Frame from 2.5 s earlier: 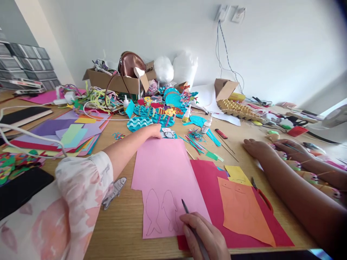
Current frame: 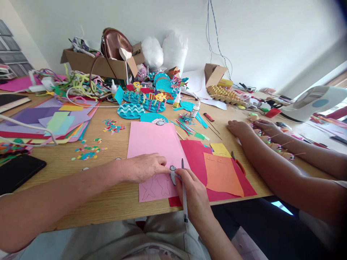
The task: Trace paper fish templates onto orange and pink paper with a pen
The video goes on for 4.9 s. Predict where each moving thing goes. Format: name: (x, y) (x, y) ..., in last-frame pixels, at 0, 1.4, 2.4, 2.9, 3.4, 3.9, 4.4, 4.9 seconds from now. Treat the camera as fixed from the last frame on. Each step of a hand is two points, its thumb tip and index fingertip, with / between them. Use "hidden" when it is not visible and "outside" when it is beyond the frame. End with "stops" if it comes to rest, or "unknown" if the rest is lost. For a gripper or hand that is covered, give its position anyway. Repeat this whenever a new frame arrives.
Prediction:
pen with clear barrel and black tip: (184, 191) (190, 198) (190, 198) (190, 199) (209, 195) (194, 197) (192, 198) (199, 196)
left hand: (158, 171)/(170, 175) (151, 163)/(170, 167) (160, 170)/(174, 180) (159, 171)/(172, 180) stops
right hand: (178, 177)/(172, 174) (178, 189)/(174, 182) (179, 188)/(174, 182) (180, 189)/(175, 181) (194, 181)/(190, 175) (181, 188)/(177, 182) (179, 187)/(174, 182) (183, 184)/(179, 179)

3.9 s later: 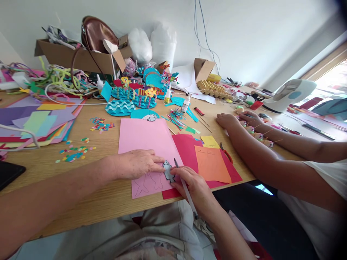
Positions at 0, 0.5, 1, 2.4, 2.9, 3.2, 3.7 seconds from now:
left hand: (151, 166)/(163, 173) (151, 166)/(165, 173) (152, 166)/(164, 173) (152, 168)/(162, 175) (159, 141)/(171, 138) (154, 133)/(167, 126) (155, 145)/(156, 148)

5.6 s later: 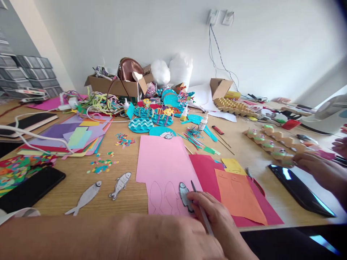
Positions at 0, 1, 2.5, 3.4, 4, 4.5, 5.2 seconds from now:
pen with clear barrel and black tip: (203, 211) (204, 218) (209, 196) (207, 196) (206, 196) (206, 195) (216, 204)
left hand: outside (174, 194)/(184, 202) (176, 184)/(181, 198) (178, 184)/(182, 195) (175, 182)/(182, 192) (174, 183)/(182, 192) (170, 182)/(183, 189)
right hand: (195, 200)/(186, 198) (193, 200)/(185, 198) (191, 199)/(189, 199) (189, 197)/(187, 197) (188, 195)/(187, 195) (188, 193)/(187, 194) (191, 191)/(192, 193)

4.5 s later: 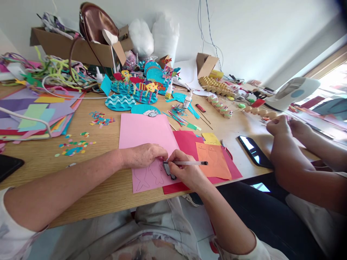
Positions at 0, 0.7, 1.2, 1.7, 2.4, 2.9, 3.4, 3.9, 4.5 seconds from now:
pen with clear barrel and black tip: (187, 163) (195, 169) (192, 176) (189, 176) (186, 159) (185, 158) (184, 157) stops
left hand: (158, 157)/(165, 164) (154, 156)/(166, 161) (154, 156)/(166, 161) (164, 176)/(167, 177) (163, 180)/(167, 176) (162, 180)/(167, 175) (162, 178)/(168, 175) stops
right hand: (171, 164)/(170, 165) (174, 162)/(174, 164) (176, 163)/(175, 162) (175, 163)/(174, 162) (171, 162)/(170, 162) (170, 161)/(170, 162) (171, 158)/(170, 159) stops

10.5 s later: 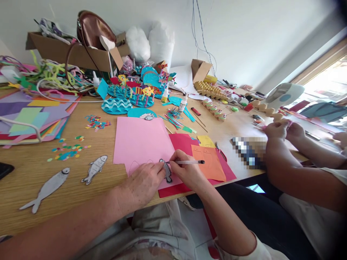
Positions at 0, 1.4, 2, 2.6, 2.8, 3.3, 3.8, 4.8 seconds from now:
pen with clear barrel and black tip: (186, 162) (191, 170) (198, 169) (196, 167) (194, 169) (192, 168) (191, 168) (192, 172)
right hand: (172, 163)/(172, 165) (176, 169)/(178, 172) (176, 157)/(176, 157) (180, 161)/(177, 159) (177, 165)/(176, 165) (177, 166)/(177, 168) (176, 167)/(177, 169) (177, 171)/(178, 173)

